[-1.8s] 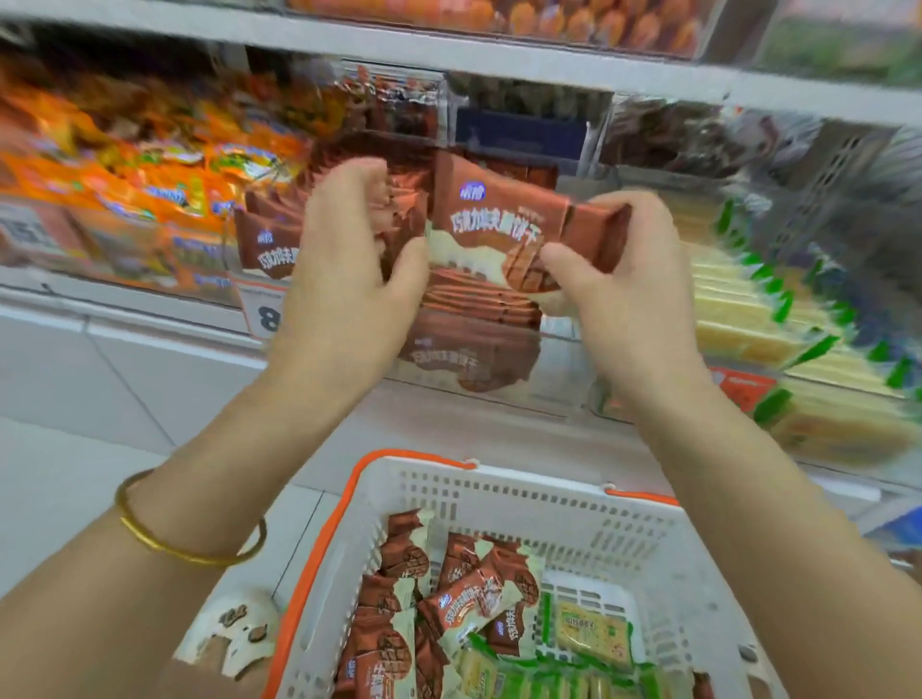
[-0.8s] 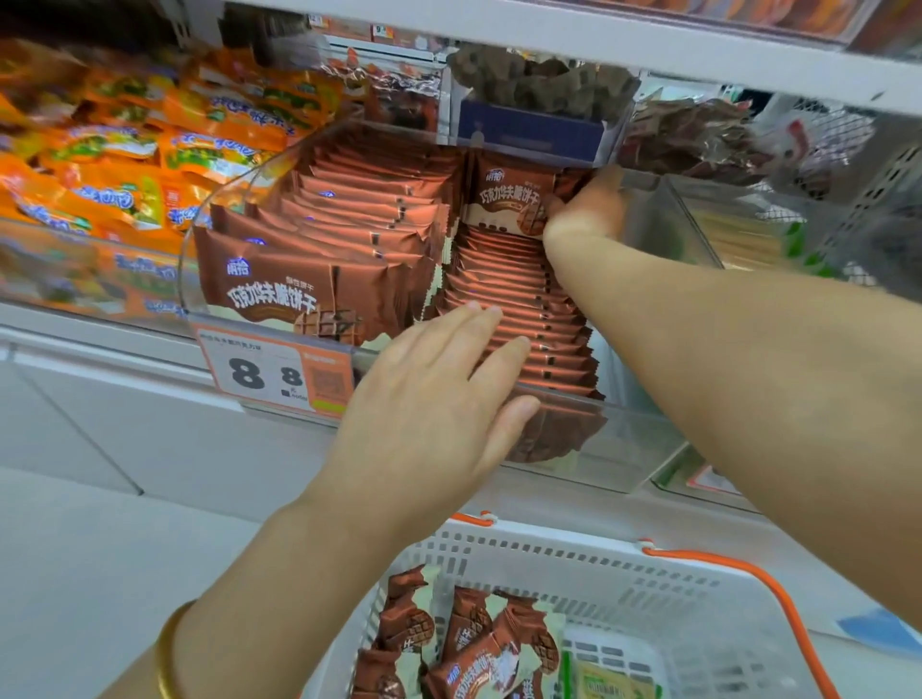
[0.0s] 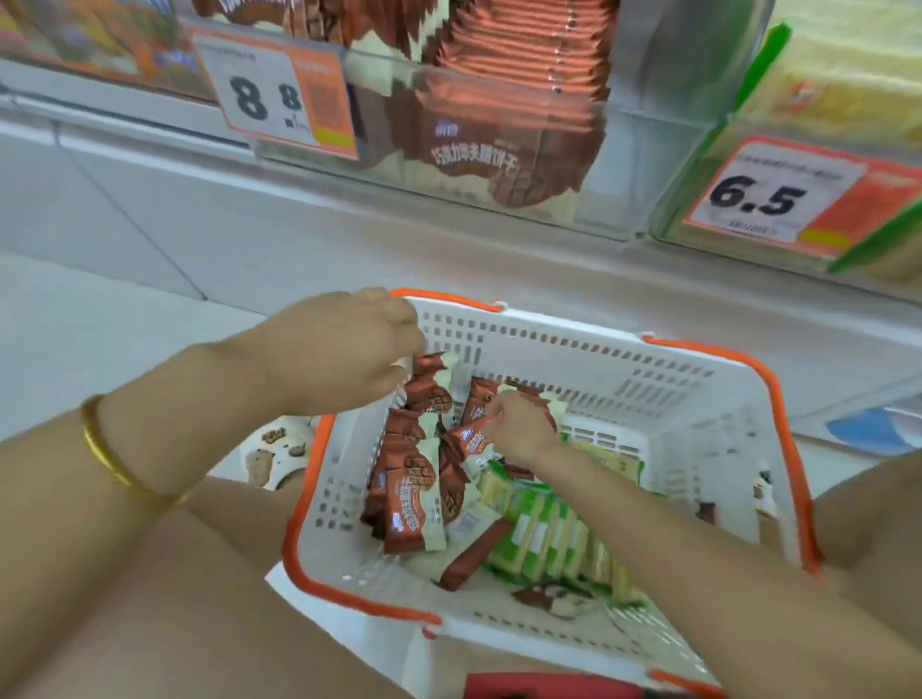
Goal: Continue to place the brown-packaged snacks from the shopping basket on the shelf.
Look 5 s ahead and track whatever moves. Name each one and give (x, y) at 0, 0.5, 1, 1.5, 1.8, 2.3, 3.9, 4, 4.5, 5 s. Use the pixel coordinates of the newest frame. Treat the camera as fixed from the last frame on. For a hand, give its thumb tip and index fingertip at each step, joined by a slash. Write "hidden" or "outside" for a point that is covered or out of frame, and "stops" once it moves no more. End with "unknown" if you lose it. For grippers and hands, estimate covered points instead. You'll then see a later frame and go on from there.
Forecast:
brown chocolate waffle snack packet: (412, 497) (404, 469) (498, 301) outside outside outside hidden outside hidden hidden
brown chocolate waffle snack packet: (473, 440) (473, 440) (473, 440) (473, 440) (473, 440) (473, 440) (480, 404) (502, 366) outside outside
left hand: (417, 356)/(420, 345) (428, 349)/(433, 332) (478, 327)/(500, 297) (507, 115)/(506, 52) (511, 124)/(510, 79) (510, 126)/(510, 92) (473, 370)/(475, 321) (494, 354)/(491, 309) (484, 44)/outside (495, 125)/(497, 93)
right hand: (493, 420)/(489, 415) (408, 476)/(422, 469) (555, 288)/(576, 232) outside outside outside (479, 425)/(484, 399) (480, 398)/(490, 365) outside outside

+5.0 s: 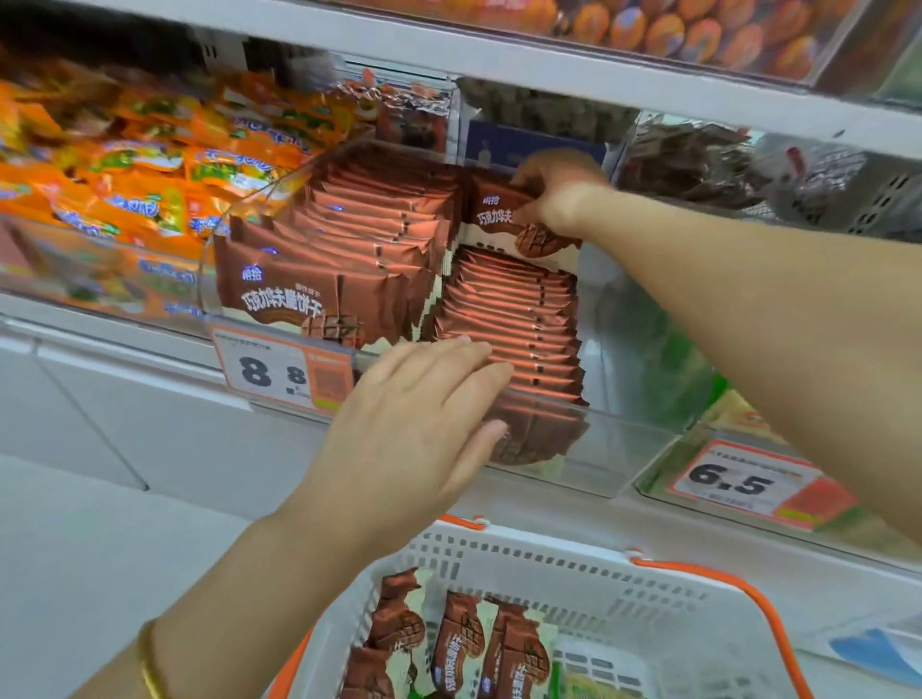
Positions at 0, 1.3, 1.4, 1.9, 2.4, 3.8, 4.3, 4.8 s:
brown chocolate waffle snack packet: (516, 219) hidden hidden (527, 264) hidden hidden hidden hidden
brown chocolate waffle snack packet: (372, 677) (372, 677) outside (464, 653) (563, 272) (529, 273) stops
left hand: (494, 417)/(490, 374) (390, 633)/(399, 583) (387, 635)/(395, 583) (461, 638)/(444, 602) (472, 329)/(463, 213) (363, 649)/(376, 598) unknown
right hand: (511, 209)/(508, 185) (376, 695)/(422, 635) (373, 690)/(411, 650) (499, 626)/(498, 581) (590, 277)/(612, 220) (446, 624)/(442, 608) outside (514, 643)/(526, 627)

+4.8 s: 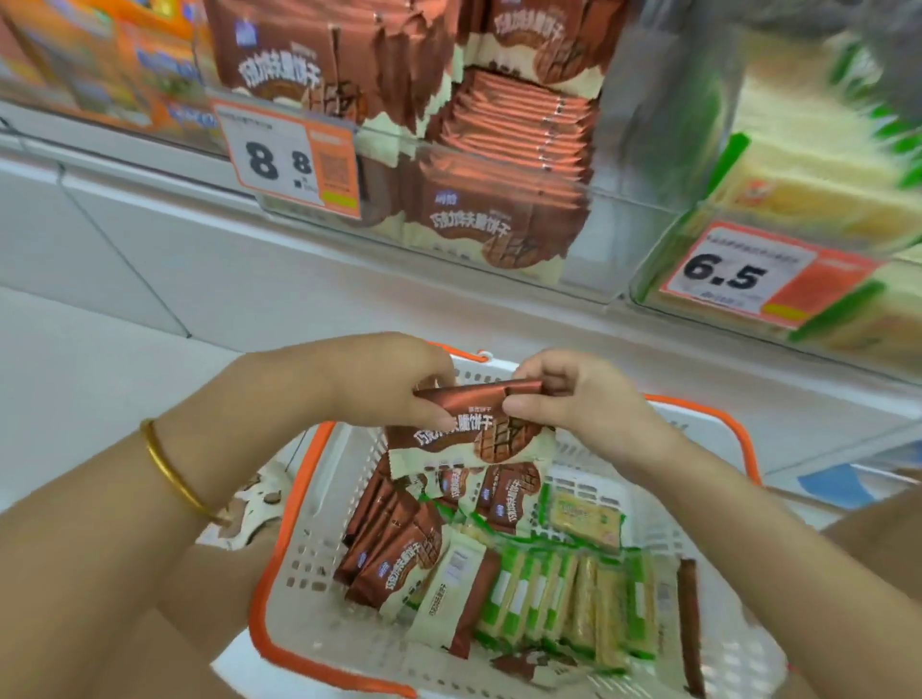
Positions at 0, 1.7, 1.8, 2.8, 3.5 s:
brown chocolate waffle snack packet: (470, 425) (550, 9) stops
brown chocolate waffle snack packet: (507, 497) (507, 497) (507, 497) (510, 488) (530, 217)
left hand: (461, 410)/(453, 389) (469, 227)/(496, 192) (438, 306)/(464, 284) (447, 441)/(460, 424) (484, 242)/(492, 196)
right hand: (507, 411)/(518, 397) (572, 16)/outside (529, 224)/(544, 207) (527, 494)/(531, 475) (546, 243)/(571, 179)

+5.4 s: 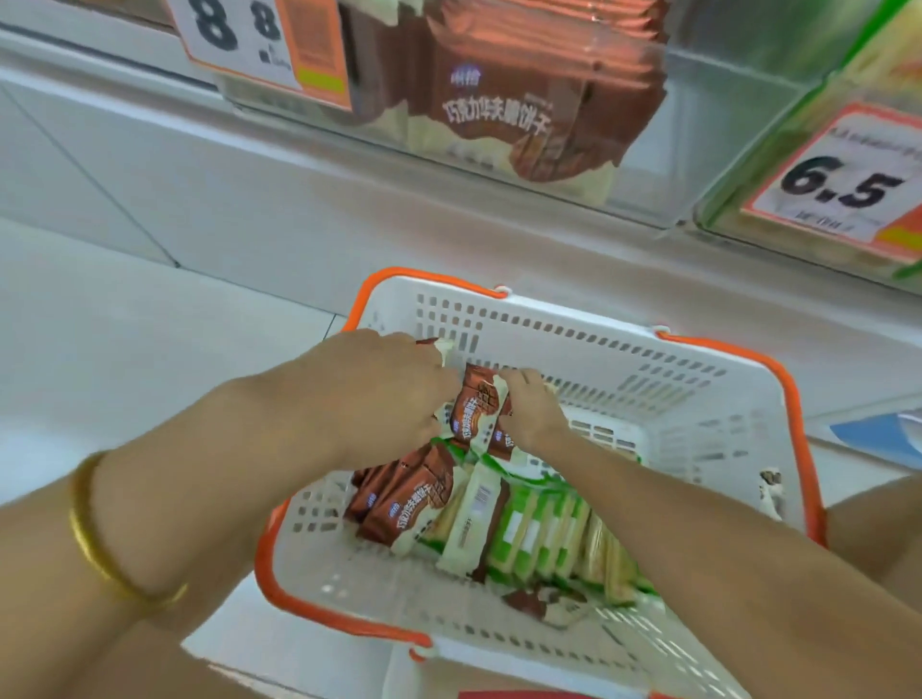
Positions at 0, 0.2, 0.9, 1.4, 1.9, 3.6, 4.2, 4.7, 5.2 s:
brown chocolate waffle snack packet: (478, 406) (478, 406) (471, 407) (506, 324) outside outside stops
brown chocolate waffle snack packet: (504, 435) (504, 435) (504, 435) (504, 435) (504, 435) (504, 435) (511, 424) (489, 374) (532, 240)
right hand: (509, 417)/(502, 373) (495, 414)/(492, 368) (488, 396)/(505, 386) (546, 333)/(547, 309) outside (536, 351)/(535, 344) (529, 422)/(535, 383) (525, 372)/(528, 360) (564, 233)/(555, 153)

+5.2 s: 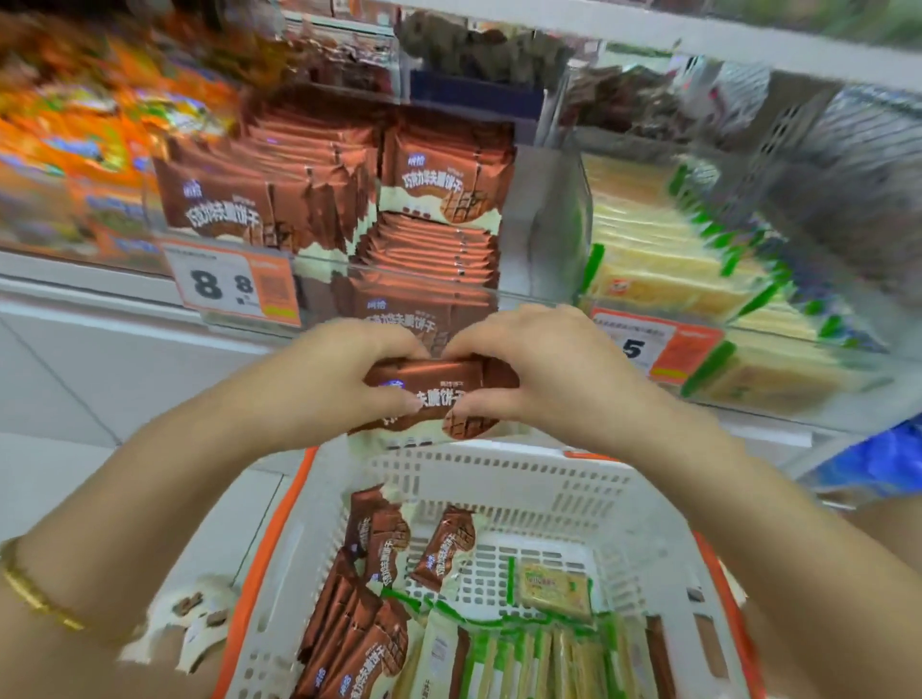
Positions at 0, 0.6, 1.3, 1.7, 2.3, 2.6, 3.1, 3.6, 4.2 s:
brown chocolate waffle snack packet: (432, 399) (440, 180) (426, 182) (438, 198) (438, 198) (438, 198) (438, 198) hidden hidden
brown chocolate waffle snack packet: (386, 545) (386, 545) (386, 545) (386, 545) (386, 542) (410, 471) (420, 319) (432, 181) (424, 189)
left hand: (422, 401)/(430, 383) (397, 304)/(404, 275) (383, 342)/(410, 313) (349, 518)/(365, 487) (344, 487)/(355, 467) (393, 479)/(391, 452) (407, 305)/(410, 244) (393, 323)/(418, 275) (383, 329)/(411, 273)
right hand: (445, 396)/(435, 347) (449, 160)/(451, 139) (446, 191)/(449, 160) (436, 518)/(428, 503) (403, 535)/(407, 518) (441, 477)/(439, 454) (435, 310)/(445, 278) (437, 176)/(449, 155) (437, 186)/(464, 121)

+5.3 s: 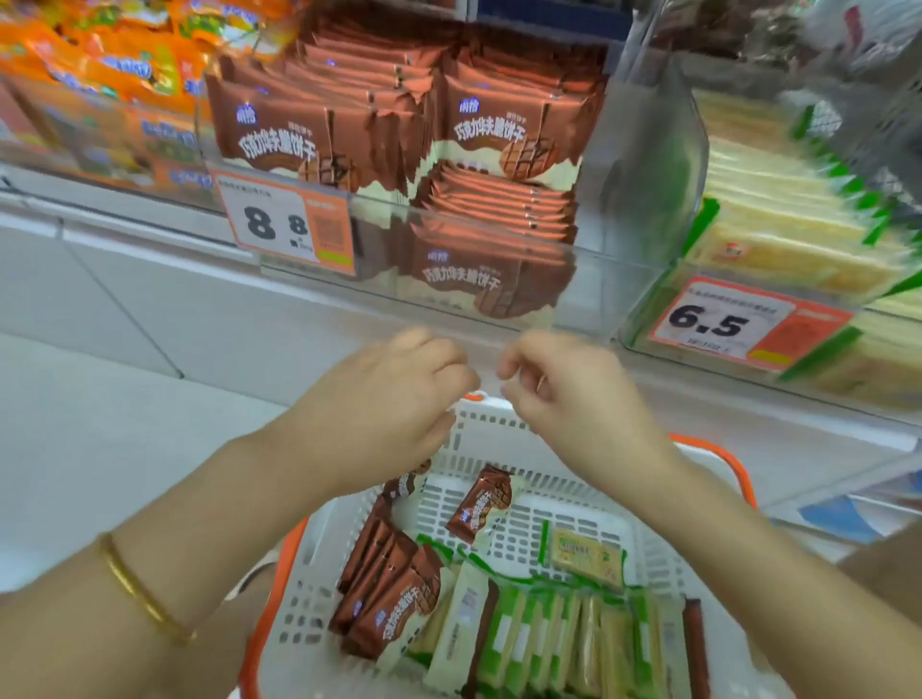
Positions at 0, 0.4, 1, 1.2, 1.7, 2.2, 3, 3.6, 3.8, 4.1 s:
brown chocolate waffle snack packet: (481, 503) (478, 499) (475, 493) (491, 450) (546, 151) (488, 131) (508, 158) stops
brown chocolate waffle snack packet: (405, 481) (405, 481) (405, 481) (405, 481) (405, 481) (405, 481) (405, 481) (391, 484) (401, 475) (444, 441)
left hand: (439, 405)/(454, 390) (440, 466)/(452, 454) (437, 455)/(451, 433) (463, 435)/(464, 405) (444, 218)/(439, 151) (439, 278)/(458, 230) (402, 445)/(406, 423) (377, 429)/(387, 409) (392, 432)/(398, 407) (413, 439)/(419, 390)

